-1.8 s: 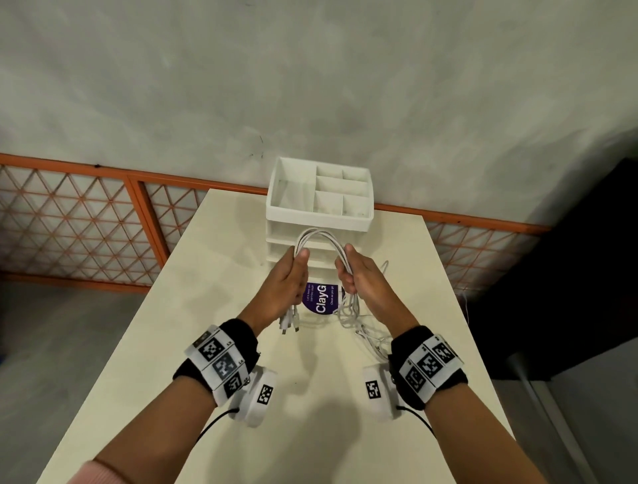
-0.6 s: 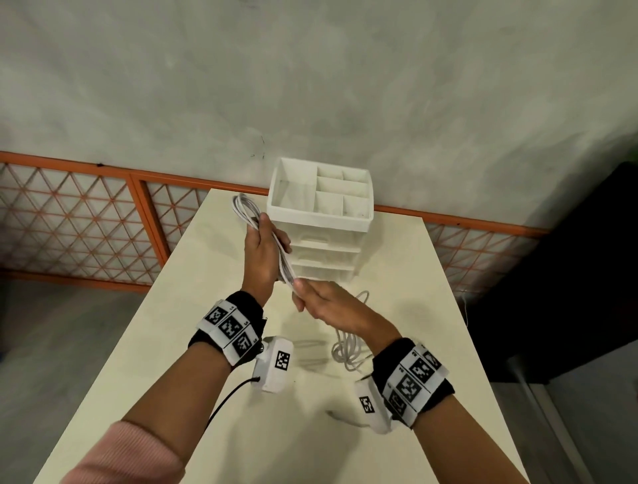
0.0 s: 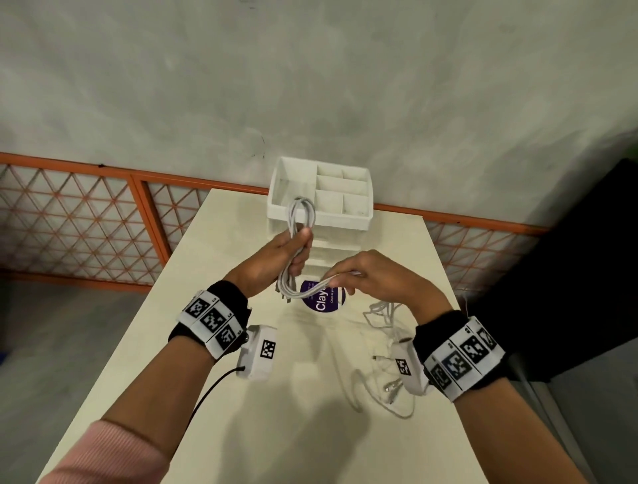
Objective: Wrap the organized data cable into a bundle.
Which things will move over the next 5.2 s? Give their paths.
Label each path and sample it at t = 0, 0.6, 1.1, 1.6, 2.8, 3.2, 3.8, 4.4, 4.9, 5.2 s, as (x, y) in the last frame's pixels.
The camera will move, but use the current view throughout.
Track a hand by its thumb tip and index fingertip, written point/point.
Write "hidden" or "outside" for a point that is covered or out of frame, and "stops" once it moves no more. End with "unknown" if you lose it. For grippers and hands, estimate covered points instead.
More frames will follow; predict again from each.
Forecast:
white data cable bundle: (296, 254) (313, 267) (325, 278) (329, 275) (291, 247) (282, 242) (285, 265) (326, 276) (319, 281) (340, 285)
left hand: (308, 227)/(307, 248) (330, 240)/(332, 277) (329, 244)/(328, 295) (337, 264)/(321, 290) (303, 224)/(312, 247) (286, 217)/(301, 242) (287, 223)/(288, 244) (342, 250)/(344, 284) (340, 252)/(335, 291) (374, 272)/(347, 300)
right hand: (328, 279)/(320, 280) (312, 279)/(333, 243) (338, 242)/(349, 252) (349, 215)/(355, 242) (339, 249)/(327, 251) (310, 285)/(292, 273) (339, 305)/(327, 290) (331, 278)/(342, 260) (347, 250)/(357, 275) (343, 245)/(355, 234)

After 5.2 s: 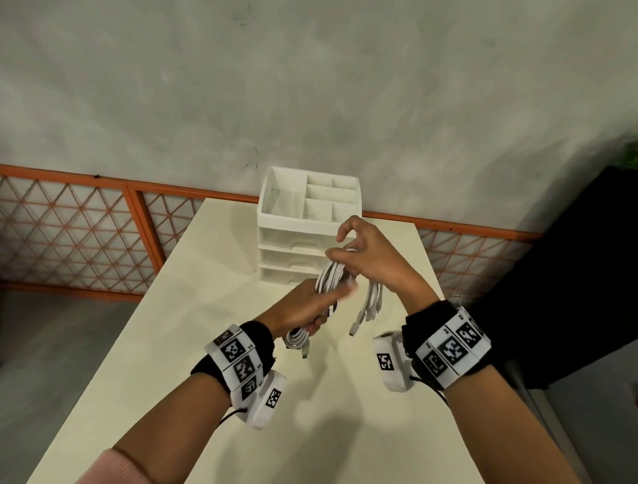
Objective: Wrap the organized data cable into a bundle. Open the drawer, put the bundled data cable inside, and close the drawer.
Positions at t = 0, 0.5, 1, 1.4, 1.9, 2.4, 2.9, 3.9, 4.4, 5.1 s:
white data cable bundle: (324, 291) (312, 290) (315, 286) (316, 287) (303, 297) (309, 280) (310, 285) (299, 310) (305, 320) (339, 301)
left hand: (357, 279)/(332, 307) (332, 267)/(320, 299) (338, 274)/(330, 303) (337, 277)/(342, 279) (329, 297)/(339, 290) (335, 269)/(333, 288) (332, 275)/(325, 287) (300, 251)/(286, 273) (307, 271)/(291, 283) (296, 258)/(305, 264)
right hand: (328, 252)/(339, 241) (355, 248)/(351, 253) (344, 244)/(333, 256) (336, 255)/(338, 273) (329, 276)/(322, 274) (293, 305)/(297, 288) (288, 309)/(293, 308) (291, 332)/(300, 335) (299, 331)/(306, 313) (335, 312)/(338, 307)

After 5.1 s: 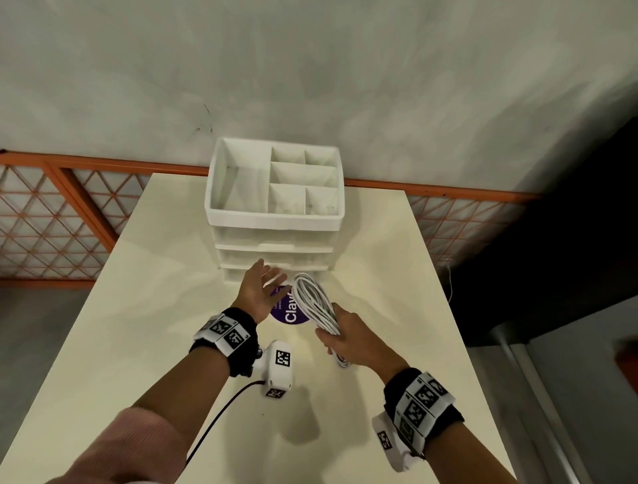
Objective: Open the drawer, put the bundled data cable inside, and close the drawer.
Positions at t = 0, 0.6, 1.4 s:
white data cable bundle: (321, 313) (321, 298) (282, 269)
clear plastic drawer: (276, 268) (273, 283) (261, 286)
left hand: (265, 258)/(277, 266) (257, 276)/(271, 292) (253, 286)/(272, 298)
right hand: (317, 328)/(320, 321) (318, 314)/(320, 303) (276, 277)/(280, 272)

